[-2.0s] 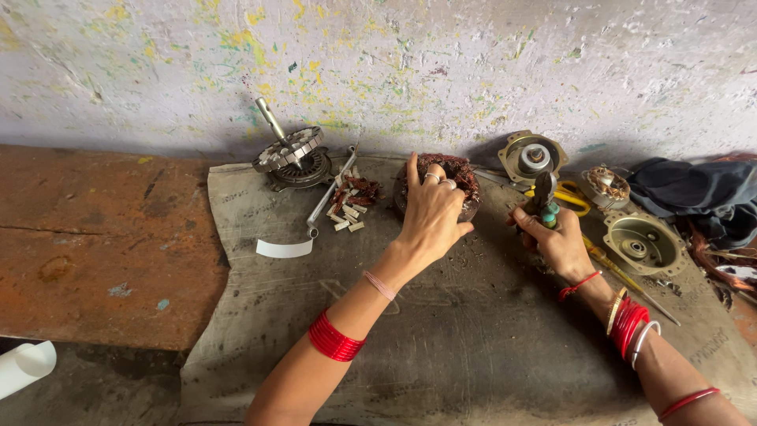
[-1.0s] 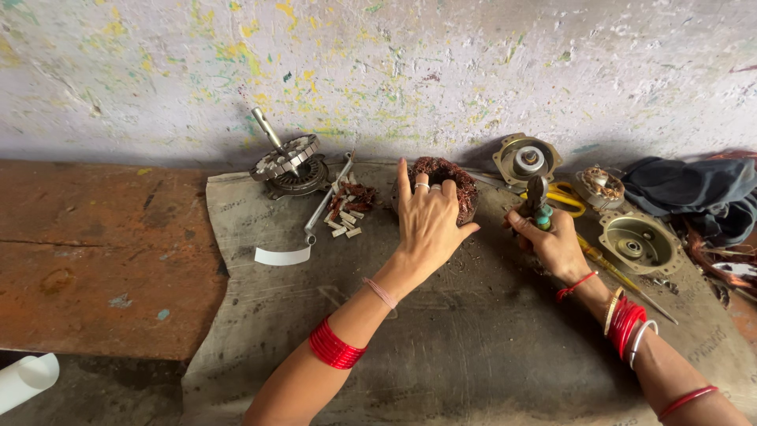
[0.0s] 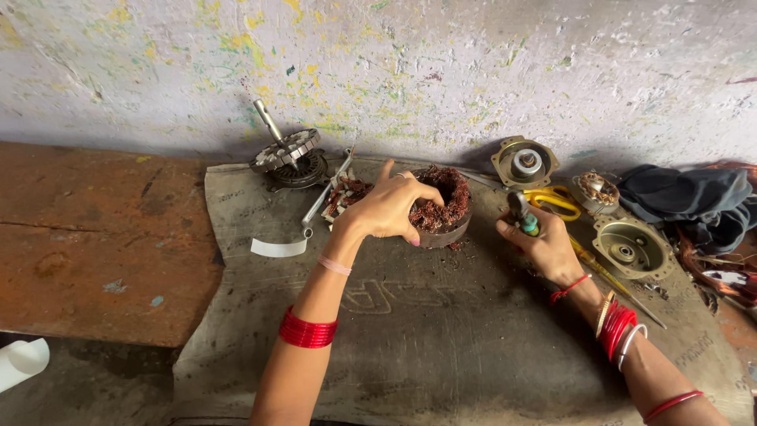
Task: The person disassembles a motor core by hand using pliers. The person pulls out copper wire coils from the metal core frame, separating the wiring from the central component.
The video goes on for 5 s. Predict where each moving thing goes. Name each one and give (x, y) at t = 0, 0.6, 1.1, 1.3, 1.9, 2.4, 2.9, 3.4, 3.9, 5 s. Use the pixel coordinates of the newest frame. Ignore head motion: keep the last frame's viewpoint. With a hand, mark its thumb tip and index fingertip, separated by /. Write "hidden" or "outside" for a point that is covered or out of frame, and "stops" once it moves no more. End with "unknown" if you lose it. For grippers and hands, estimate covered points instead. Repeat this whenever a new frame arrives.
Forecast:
green-handled pliers: (525, 219) (532, 215) (528, 215) (526, 217) (517, 221) (504, 227) (501, 228) (497, 228) (496, 221) (490, 218)
left hand: (419, 247)/(441, 205) (467, 223)/(444, 204) (468, 220)/(439, 215) (469, 243)/(439, 204) (463, 235)/(438, 214) (441, 213)/(440, 207) (430, 168)/(418, 157) (424, 169)/(419, 169) (428, 170)/(422, 172) (413, 166)/(417, 170)
right hand: (500, 228)/(504, 228) (506, 220)/(504, 230) (502, 221)/(503, 229) (501, 225)/(503, 228) (522, 230)/(517, 200) (522, 240)/(515, 197) (525, 233)/(519, 197) (526, 248)/(522, 205) (531, 220)/(517, 167) (508, 200)/(503, 189)

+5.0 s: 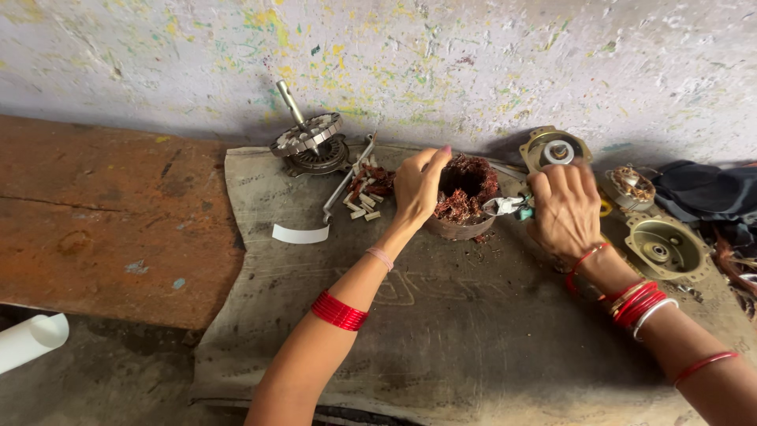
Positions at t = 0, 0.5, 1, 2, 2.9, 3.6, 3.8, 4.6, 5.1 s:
green-handled pliers: (520, 208) (527, 210) (530, 204) (542, 213) (527, 211) (522, 215) (526, 214) (529, 203) (533, 205)
right hand: (541, 190)/(537, 179) (554, 231)/(521, 200) (525, 217)/(536, 211) (568, 215)/(573, 162) (558, 203)/(550, 169) (533, 223)/(529, 198) (548, 231)/(524, 206) (535, 211)/(531, 191) (545, 221)/(538, 178)

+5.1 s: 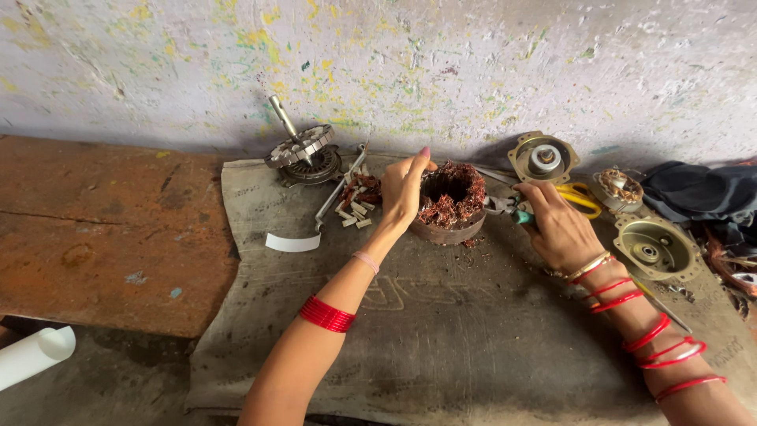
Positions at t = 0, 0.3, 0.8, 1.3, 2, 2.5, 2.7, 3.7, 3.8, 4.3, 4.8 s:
green-handled pliers: (517, 211) (518, 210) (511, 215) (507, 220) (515, 215) (518, 224) (518, 225) (507, 225) stops
left hand: (424, 153)/(432, 173) (422, 153)/(432, 173) (418, 153)/(431, 170) (419, 154)/(432, 170) (421, 160)/(431, 174) (423, 155)/(431, 160) (424, 152)/(420, 144) (457, 201)/(405, 180) (450, 197)/(407, 180) (444, 193)/(403, 180) (449, 175)/(420, 159)
right hand: (529, 226)/(520, 184) (548, 218)/(535, 175) (530, 224)/(524, 184) (518, 238)/(516, 207) (548, 245)/(520, 229) (535, 253)/(500, 211) (521, 245)/(525, 223) (515, 242)/(524, 194) (521, 246)/(528, 194) (522, 244)/(525, 216) (533, 254)/(529, 240)

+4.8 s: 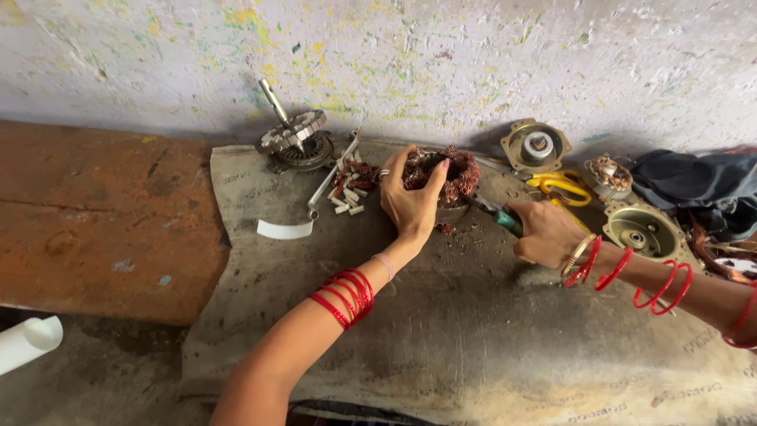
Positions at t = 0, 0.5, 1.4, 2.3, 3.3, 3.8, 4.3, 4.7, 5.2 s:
green-handled pliers: (502, 217) (509, 211) (506, 212) (497, 212) (508, 211) (512, 211) (516, 210) (514, 198) (511, 202)
left hand: (444, 164)/(415, 148) (440, 165)/(425, 147) (428, 159)/(414, 146) (446, 168)/(414, 159) (440, 162)/(405, 150) (445, 161)/(421, 141) (442, 165)/(426, 149) (433, 154)/(416, 148) (433, 152)/(415, 145)
right hand: (526, 243)/(523, 228) (547, 242)/(522, 230) (534, 231)/(535, 204) (514, 232)/(524, 219) (531, 232)/(529, 219) (544, 239)/(521, 231) (550, 238)/(525, 228) (537, 224)/(536, 227) (541, 214)/(542, 216)

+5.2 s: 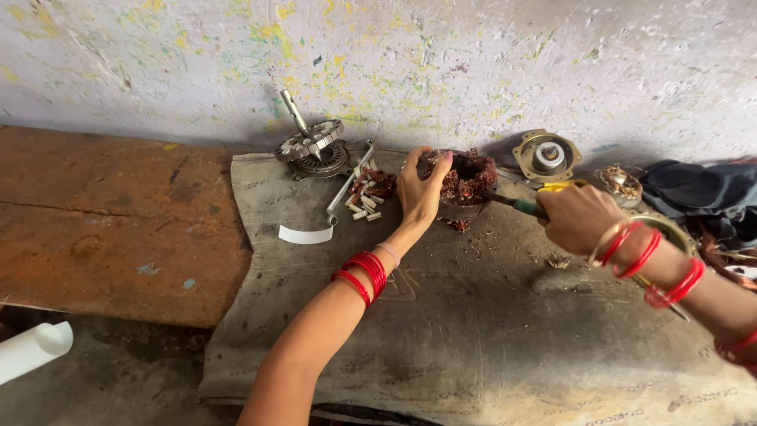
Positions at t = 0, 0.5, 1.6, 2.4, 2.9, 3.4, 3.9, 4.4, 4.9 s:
green-handled pliers: (524, 206) (519, 209) (505, 214) (532, 196) (517, 221) (533, 207) (587, 231) (536, 170) (515, 184)
small clump of copper wire: hidden hidden hidden hidden hidden hidden hidden (501, 148) (488, 169)
left hand: (447, 158)/(428, 151) (442, 159)/(430, 156) (440, 157)/(428, 157) (458, 169)/(437, 155) (453, 171)/(428, 154) (454, 170)/(430, 152) (453, 164)/(431, 147) (476, 173)/(466, 146) (485, 180)/(483, 164)
right hand: (554, 218)/(554, 219) (550, 232)/(551, 194) (533, 233)/(541, 219) (543, 218)/(558, 218) (525, 239)/(514, 245) (533, 228)/(544, 231) (584, 247)/(588, 229) (545, 174)/(550, 160) (533, 183)/(526, 164)

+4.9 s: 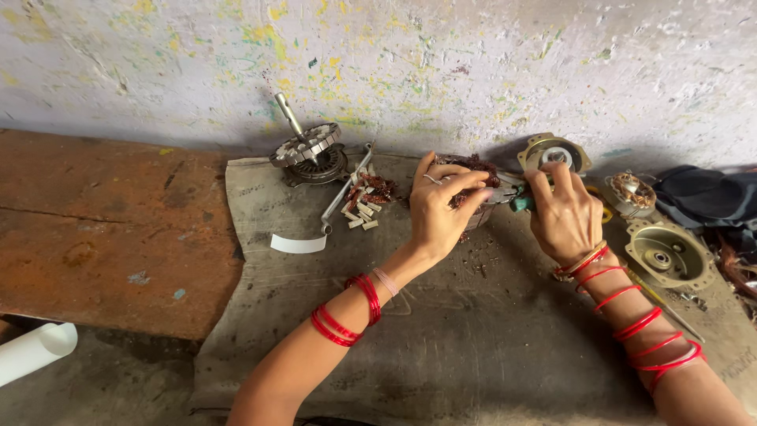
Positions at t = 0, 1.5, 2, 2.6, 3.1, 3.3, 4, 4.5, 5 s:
green-handled pliers: (518, 195) (542, 183) (529, 191) (528, 192) (517, 199) (515, 202) (515, 211) (520, 212) (525, 215)
small clump of copper wire: (488, 180) (445, 146) hidden hidden (387, 156) stops
left hand: (486, 191)/(483, 174) (462, 152)/(454, 142) (421, 153)/(415, 156) (435, 159)/(425, 141) (468, 195)/(475, 180) (459, 179)/(456, 158) (474, 204)/(426, 142) (464, 226)/(442, 153) (466, 229)/(440, 149)
right hand: (537, 194)/(530, 175) (554, 199)/(555, 151) (548, 205)/(540, 156) (545, 195)/(541, 152) (532, 194)/(529, 155) (535, 200)/(530, 162) (527, 218)/(530, 199) (518, 234)/(526, 228) (522, 236)/(526, 244)

